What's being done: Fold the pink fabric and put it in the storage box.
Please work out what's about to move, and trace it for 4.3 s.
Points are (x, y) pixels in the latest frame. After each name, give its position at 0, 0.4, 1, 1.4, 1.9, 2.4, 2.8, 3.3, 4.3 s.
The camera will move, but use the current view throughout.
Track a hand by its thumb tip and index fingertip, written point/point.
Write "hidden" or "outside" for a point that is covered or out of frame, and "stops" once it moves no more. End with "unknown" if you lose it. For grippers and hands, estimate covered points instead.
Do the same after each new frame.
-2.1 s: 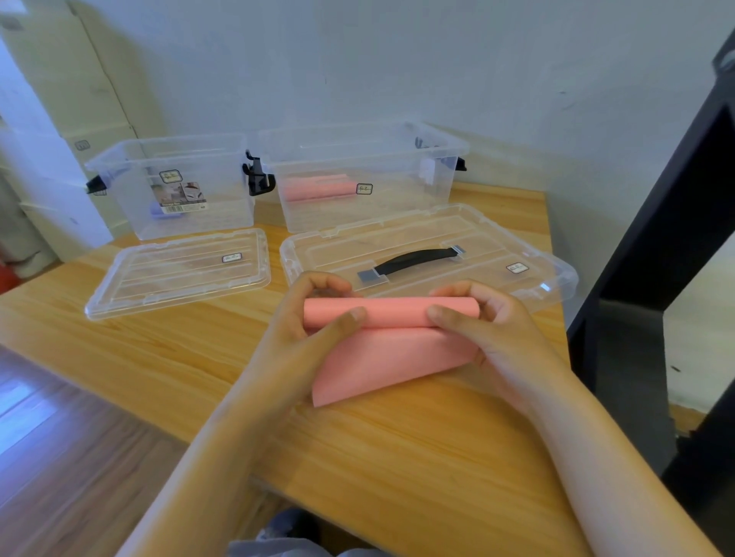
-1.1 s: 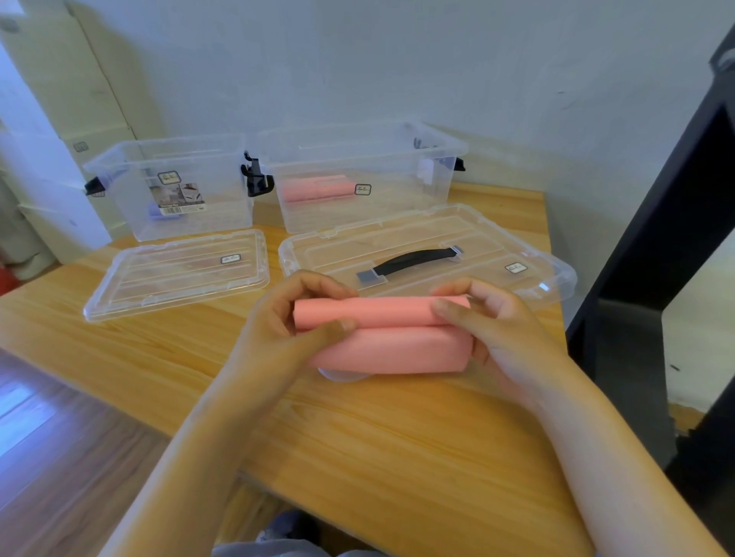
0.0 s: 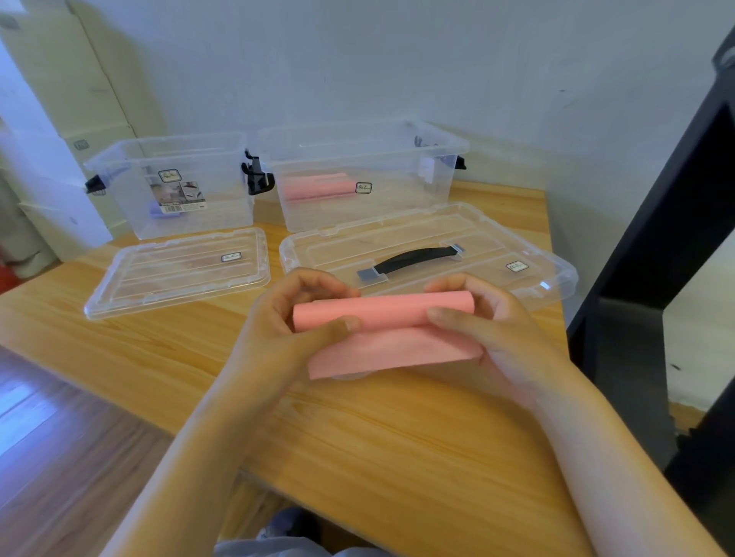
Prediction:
pink fabric roll: (386, 326) (383, 314) (379, 305) (376, 296) (377, 293) (361, 252) (335, 239) (354, 195) (338, 105)
left hand: (358, 325)/(347, 294) (361, 319)/(349, 295) (355, 316)/(342, 292) (348, 298)/(339, 286) (349, 296)/(334, 283) (331, 259)/(302, 238) (248, 240)/(279, 232) (292, 203)/(293, 204) (296, 95)/(294, 114)
right hand: (423, 321)/(425, 294) (418, 333)/(426, 299) (432, 311)/(430, 279) (442, 290)/(449, 281) (445, 287)/(456, 284) (454, 242)/(452, 217) (452, 229)/(440, 210) (441, 191)/(439, 176) (372, 102)/(376, 106)

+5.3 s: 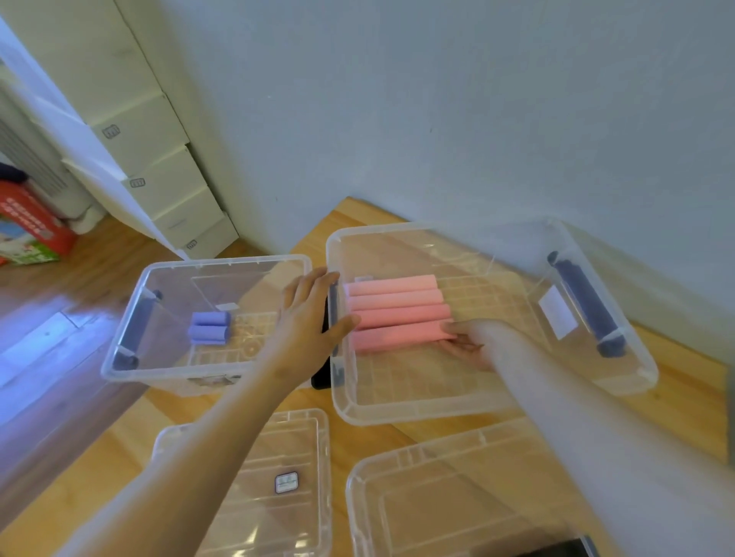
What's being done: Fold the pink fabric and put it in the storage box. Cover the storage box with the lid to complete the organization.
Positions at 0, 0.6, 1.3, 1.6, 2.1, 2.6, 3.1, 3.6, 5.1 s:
small clear lid: (239, 488) (239, 488) (239, 488) (239, 488) (239, 488) (198, 503) (171, 365) (218, 313) (177, 334)
small clear storage box: (216, 326) (216, 326) (216, 326) (216, 326) (216, 326) (216, 326) (216, 326) (216, 326) (190, 348)
left hand: (355, 311)/(334, 267) (356, 312)/(336, 266) (357, 313)/(335, 269) (338, 327)/(314, 280) (175, 518)/(132, 475) (127, 555)/(93, 496) (95, 411)/(63, 366) (123, 334)/(122, 305) (78, 359)/(86, 312)
right hand: (437, 332)/(442, 331) (432, 331)/(435, 332) (439, 326)/(444, 326) (366, 353)/(368, 316) (255, 532)/(299, 473) outside/(275, 490) (201, 409)/(243, 357) (294, 337)/(298, 301) (263, 357)/(294, 311)

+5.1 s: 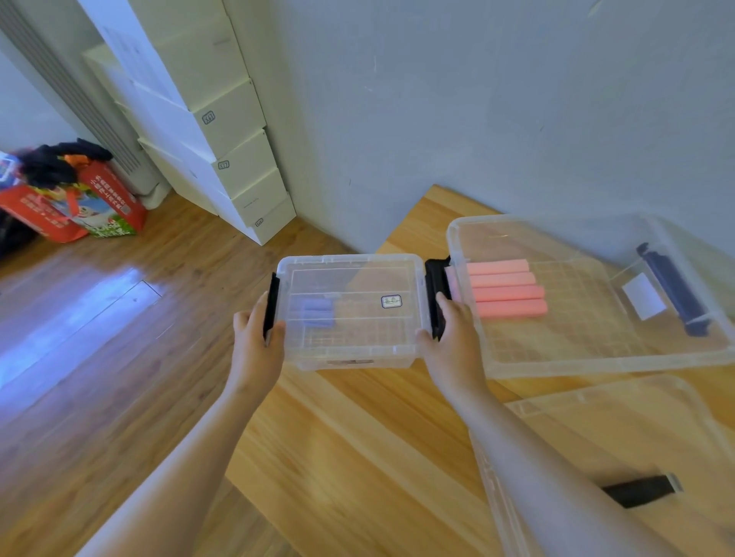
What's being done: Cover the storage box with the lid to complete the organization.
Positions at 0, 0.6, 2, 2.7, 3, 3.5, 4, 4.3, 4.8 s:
large clear lid with black handle: (620, 492) (620, 492) (633, 501) (637, 506) (647, 508) (685, 517) (601, 342) (568, 282) (568, 288)
left hand: (276, 321)/(276, 285) (281, 322)/(276, 285) (584, 535)/(512, 472) (577, 516)/(512, 480) (570, 504)/(513, 465) (579, 516)/(540, 501) (531, 345)/(495, 318) (485, 286)/(468, 263) (476, 290)/(465, 260)
right hand: (423, 325)/(441, 289) (427, 321)/(434, 286) (700, 486)/outside outside outside outside outside/(727, 328) (698, 284)/(693, 259) (696, 287)/(689, 264)

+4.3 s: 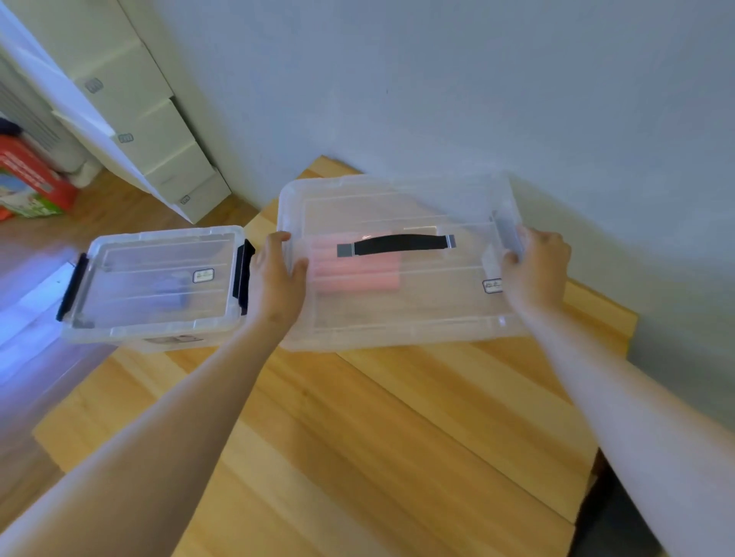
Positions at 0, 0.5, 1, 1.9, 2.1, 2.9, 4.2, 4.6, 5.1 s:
small clear lid: (155, 283) (155, 283) (155, 283) (155, 283) (155, 283) (155, 283) (287, 227) (338, 200) (372, 177)
large clear lid with black handle: (399, 253) (402, 254) (404, 255) (412, 268) (413, 269) (417, 281) (494, 314) (528, 304) (549, 276)
small clear storage box: (164, 295) (164, 295) (164, 295) (164, 295) (164, 295) (164, 295) (290, 241) (337, 214) (369, 191)
large clear storage box: (402, 264) (402, 264) (402, 264) (402, 264) (402, 264) (415, 289) (483, 321) (513, 314) (531, 292)
left hand: (299, 257)/(286, 234) (296, 262)/(288, 231) (298, 255)/(269, 259) (300, 268)/(274, 256) (299, 268)/(277, 254) (298, 280)/(280, 241) (351, 270)/(349, 238) (387, 248)/(389, 217) (413, 224)/(414, 194)
right hand: (516, 252)/(518, 227) (521, 256)/(521, 233) (514, 251)/(543, 261) (529, 269)/(543, 269) (531, 270)/(548, 258) (537, 291)/(554, 261) (484, 345)/(523, 309) (513, 337)/(552, 306) (533, 316)/(565, 287)

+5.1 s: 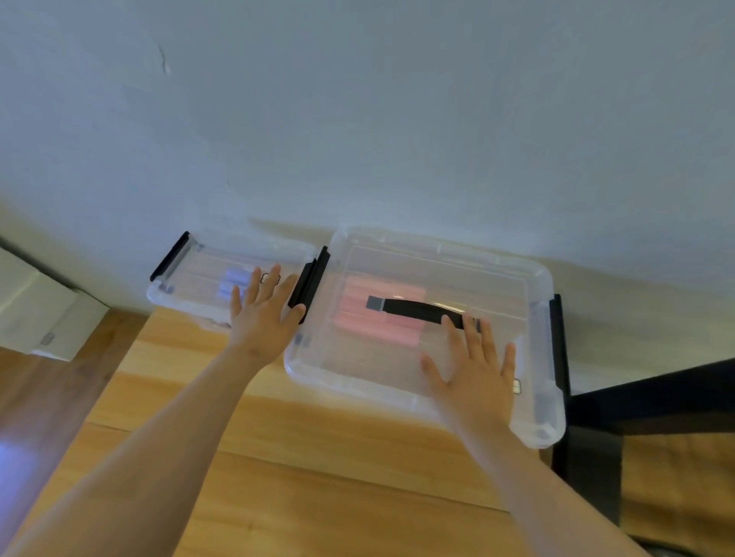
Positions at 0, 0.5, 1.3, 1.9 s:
small clear lid: (233, 279) (241, 255) (249, 254) (249, 254)
small clear storage box: (238, 291) (245, 266) (253, 267) (253, 267)
left hand: (299, 301)/(290, 270) (307, 282)/(294, 253) (351, 312)/(341, 273) (341, 306)/(327, 272)
right hand: (431, 355)/(449, 311) (426, 349)/(446, 308) (429, 351)/(445, 307) (414, 348)/(430, 305)

